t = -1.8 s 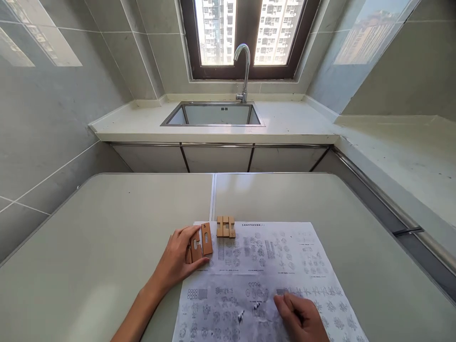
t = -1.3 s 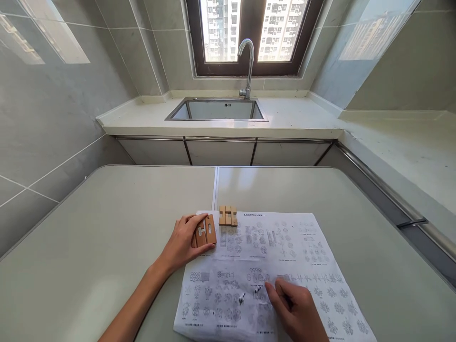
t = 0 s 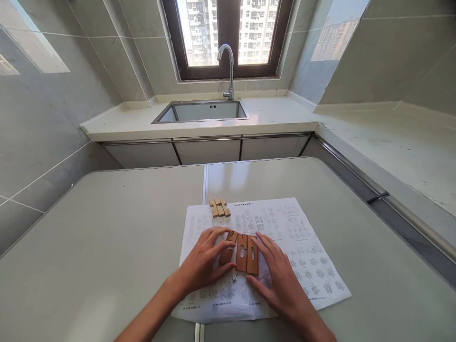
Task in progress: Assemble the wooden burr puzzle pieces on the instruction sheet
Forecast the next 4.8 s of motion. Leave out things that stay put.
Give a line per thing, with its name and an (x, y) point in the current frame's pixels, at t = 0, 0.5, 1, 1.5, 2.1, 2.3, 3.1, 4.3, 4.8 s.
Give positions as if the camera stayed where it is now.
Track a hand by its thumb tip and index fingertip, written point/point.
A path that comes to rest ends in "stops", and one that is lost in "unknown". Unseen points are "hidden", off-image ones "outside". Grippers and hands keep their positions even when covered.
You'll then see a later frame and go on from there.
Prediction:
brown wooden slat with side notch: (229, 248) (224, 241) (237, 250) (234, 251) (232, 254) (230, 253) (230, 255) (230, 258) (235, 266)
brown slotted wooden slat: (252, 255) (258, 262) (256, 258) (251, 249) (248, 250) (247, 251) (247, 255) (247, 259) (236, 268)
left hand: (230, 263)/(235, 249) (221, 250)/(218, 254) (224, 251)/(217, 271) (224, 250)/(218, 271) (221, 249)/(215, 271) (220, 248)/(214, 269) (221, 249)/(214, 271) (222, 252)/(210, 270) (226, 257)/(216, 275)
right hand: (253, 272)/(252, 240) (255, 276)/(260, 247) (254, 274)/(261, 243) (250, 265)/(255, 235) (248, 269)/(252, 237) (246, 271)/(250, 238) (249, 278)/(249, 242) (244, 281)/(248, 247) (232, 296)/(236, 251)

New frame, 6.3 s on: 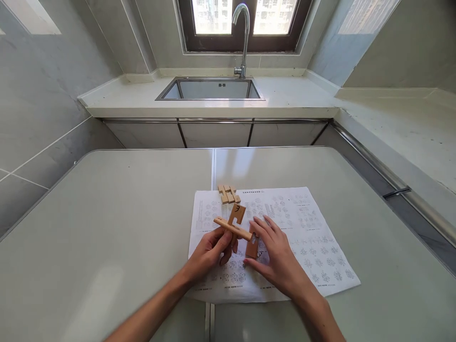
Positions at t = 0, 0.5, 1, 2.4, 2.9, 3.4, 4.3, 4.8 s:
brown wooden slat with side notch: (234, 222) (233, 222) (237, 227) (246, 239) (257, 231) (296, 198) stops
brown slotted wooden slat: (252, 241) (264, 236) (258, 237) (245, 252) (259, 240) (293, 203) (291, 196) (291, 196)
brown slotted wooden slat: (233, 229) (233, 230) (236, 235) (244, 246) (255, 234) (297, 202) (297, 195) (297, 195)
left hand: (233, 232)/(236, 245) (237, 236)/(246, 237) (242, 242)/(247, 246) (246, 258)/(239, 279) (245, 253)/(249, 268) (244, 256)/(249, 266) (230, 233)/(232, 240) (230, 234)/(233, 241)
right hand: (248, 255)/(248, 224) (271, 241)/(263, 224) (262, 247)/(260, 226) (241, 262)/(253, 232) (257, 244)/(267, 222) (287, 202)/(304, 194) (267, 217)/(262, 215) (255, 223)/(250, 224)

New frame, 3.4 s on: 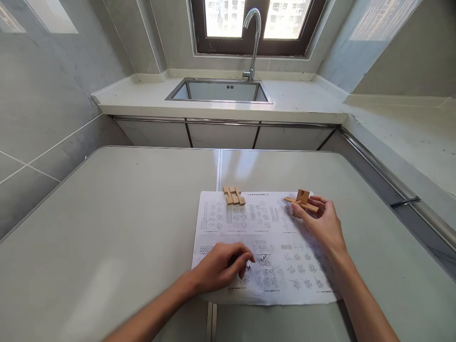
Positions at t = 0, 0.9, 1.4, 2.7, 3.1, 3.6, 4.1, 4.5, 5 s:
pale notched wooden bar: (228, 196) (228, 196) (228, 196) (228, 196) (228, 196) (229, 195) (238, 231) (233, 234) (221, 216)
pale notched wooden bar: (234, 195) (234, 195) (234, 195) (234, 195) (234, 195) (233, 194) (243, 230) stops
pale notched wooden bar: (240, 196) (240, 196) (240, 196) (240, 196) (240, 196) (239, 193) (251, 230) (248, 233) (253, 219)
left hand: (249, 256)/(253, 266) (235, 233)/(237, 240) (235, 234)/(238, 241) (234, 235)/(237, 240) (235, 212)/(229, 189) (241, 204)/(238, 183) (249, 242)/(252, 218) (242, 252)/(239, 220) (219, 224)/(227, 208)
right hand: (293, 205)/(310, 198) (273, 219)/(267, 217) (260, 225)/(255, 225) (259, 224)/(254, 225) (259, 223)/(254, 225) (259, 224)/(254, 225) (260, 229)/(255, 229) (248, 245)/(251, 238) (256, 231)/(255, 224)

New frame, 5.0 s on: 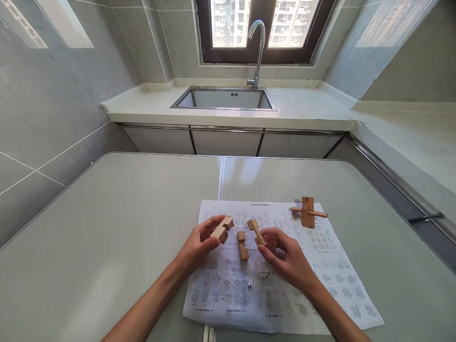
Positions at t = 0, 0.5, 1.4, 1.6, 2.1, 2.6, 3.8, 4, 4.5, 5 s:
pale notched wooden bar: (222, 230) (211, 232) (240, 242) (245, 247) (243, 250) (242, 250) (247, 253) (247, 253) (246, 253) (231, 230)
pale notched wooden bar: (256, 233) (258, 228) (245, 244) (246, 245) (243, 248) (244, 252) (247, 250) (247, 250) (246, 248) (230, 228)
left hand: (219, 239)/(229, 220) (207, 212)/(218, 236) (247, 259)/(249, 230) (251, 270)/(253, 237) (241, 244)/(249, 242) (243, 250)/(248, 248) (261, 286)/(251, 247) (261, 284)/(251, 248) (259, 279)/(249, 244) (244, 245)/(232, 220)
right hand: (259, 246)/(258, 238) (267, 237)/(259, 231) (256, 253)/(250, 244) (256, 253)/(251, 245) (255, 256)/(249, 249) (254, 255)/(253, 255) (256, 244)/(258, 257) (256, 244)/(257, 256) (258, 240)/(253, 248) (245, 259)/(248, 248)

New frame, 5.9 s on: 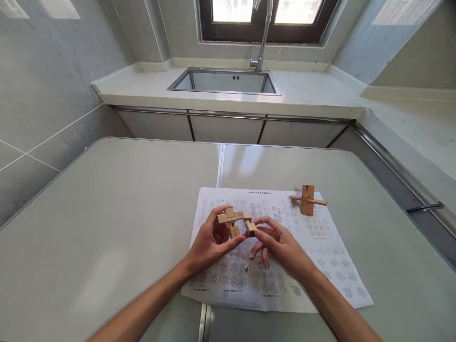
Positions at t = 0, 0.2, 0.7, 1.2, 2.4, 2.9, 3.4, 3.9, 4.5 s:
pale notched wooden bar: (232, 221) (233, 222) (238, 230) (243, 238) (247, 243) (273, 206) (290, 198) stops
pale notched wooden bar: (249, 226) (249, 228) (250, 234) (253, 239) (247, 245) (274, 207) (290, 200) stops
pale notched wooden bar: (231, 217) (232, 218) (237, 224) (244, 232) (243, 240) (274, 204) (290, 197) stops
left hand: (244, 238)/(234, 210) (245, 239)/(236, 211) (247, 249)/(241, 216) (248, 258)/(247, 224) (249, 261)/(255, 228) (239, 230)/(239, 223) (237, 230)/(240, 229) (241, 243)/(247, 246) (241, 243)/(245, 247)
right hand: (255, 230)/(251, 226) (253, 234)/(250, 230) (253, 235)/(247, 231) (254, 242)/(254, 229) (253, 240)/(258, 258) (276, 208)/(274, 219) (288, 204)/(282, 204) (248, 236)/(246, 239) (250, 235)/(246, 239)

